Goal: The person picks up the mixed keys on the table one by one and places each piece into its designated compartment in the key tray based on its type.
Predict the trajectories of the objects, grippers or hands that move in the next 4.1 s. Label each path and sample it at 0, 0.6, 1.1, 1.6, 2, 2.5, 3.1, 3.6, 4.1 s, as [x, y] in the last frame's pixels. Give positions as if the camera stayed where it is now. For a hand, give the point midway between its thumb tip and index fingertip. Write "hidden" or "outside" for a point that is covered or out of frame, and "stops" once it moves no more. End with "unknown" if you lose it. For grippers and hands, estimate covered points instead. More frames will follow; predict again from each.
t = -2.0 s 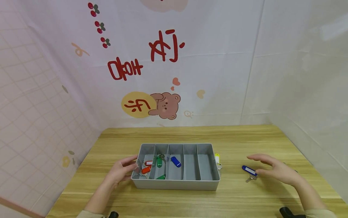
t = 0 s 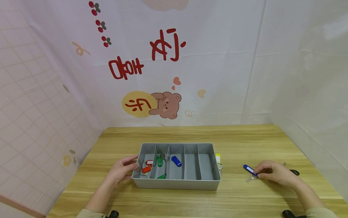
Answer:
key with blue tag: [251, 171] [250, 171] [252, 169] [256, 168] [253, 166] [249, 162] [239, 157] [234, 154] [225, 151]
right hand: [259, 176] [258, 174] [259, 170] [258, 164] [256, 160] [252, 156] [242, 151] [236, 149] [227, 145]

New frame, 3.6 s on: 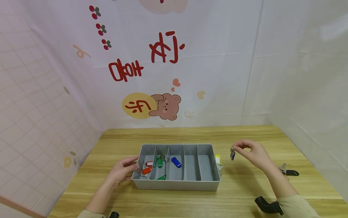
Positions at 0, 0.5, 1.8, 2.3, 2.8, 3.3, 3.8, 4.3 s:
key with blue tag: [233, 154] [225, 151] [198, 149] [190, 151] [183, 156] [179, 161] [178, 164] [178, 168]
right hand: [235, 149] [226, 146] [198, 143] [189, 145] [181, 150] [177, 155] [176, 160] [176, 163]

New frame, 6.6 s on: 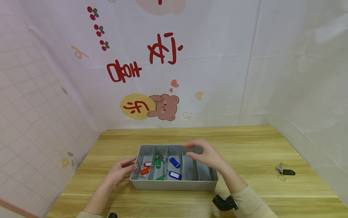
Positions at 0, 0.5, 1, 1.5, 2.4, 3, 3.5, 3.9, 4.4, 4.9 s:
right hand: [185, 152] [196, 151] [206, 151] [212, 152] [220, 151] [220, 154] [218, 159] [217, 161] [216, 162] [215, 164]

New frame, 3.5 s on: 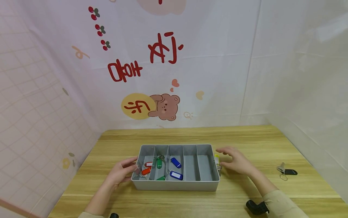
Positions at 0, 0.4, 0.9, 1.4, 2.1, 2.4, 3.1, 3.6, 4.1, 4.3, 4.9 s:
key with yellow tag: [217, 162] [217, 162] [217, 162] [217, 161] [217, 159] [217, 159] [222, 157] [224, 153] [224, 149] [225, 148] [223, 144]
right hand: [219, 158] [218, 160] [217, 162] [216, 164] [218, 163] [219, 162] [226, 154] [228, 149] [229, 146] [228, 144] [226, 140]

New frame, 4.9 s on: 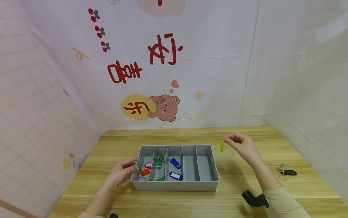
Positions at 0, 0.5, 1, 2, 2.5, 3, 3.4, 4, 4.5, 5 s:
key with yellow tag: [222, 146] [219, 143] [212, 144] [198, 152] [195, 155] [192, 158] [192, 160] [191, 162] [190, 167] [190, 167]
right hand: [226, 141] [223, 138] [215, 139] [198, 147] [195, 149] [193, 153] [192, 155] [192, 157] [191, 155] [194, 153]

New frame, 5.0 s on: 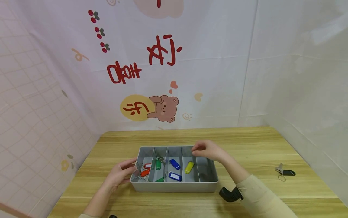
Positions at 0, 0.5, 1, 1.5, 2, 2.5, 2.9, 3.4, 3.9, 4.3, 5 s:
right hand: [193, 154] [197, 151] [202, 150] [206, 150] [212, 151] [220, 152] [228, 152] [242, 152] [255, 150] [264, 150] [281, 157]

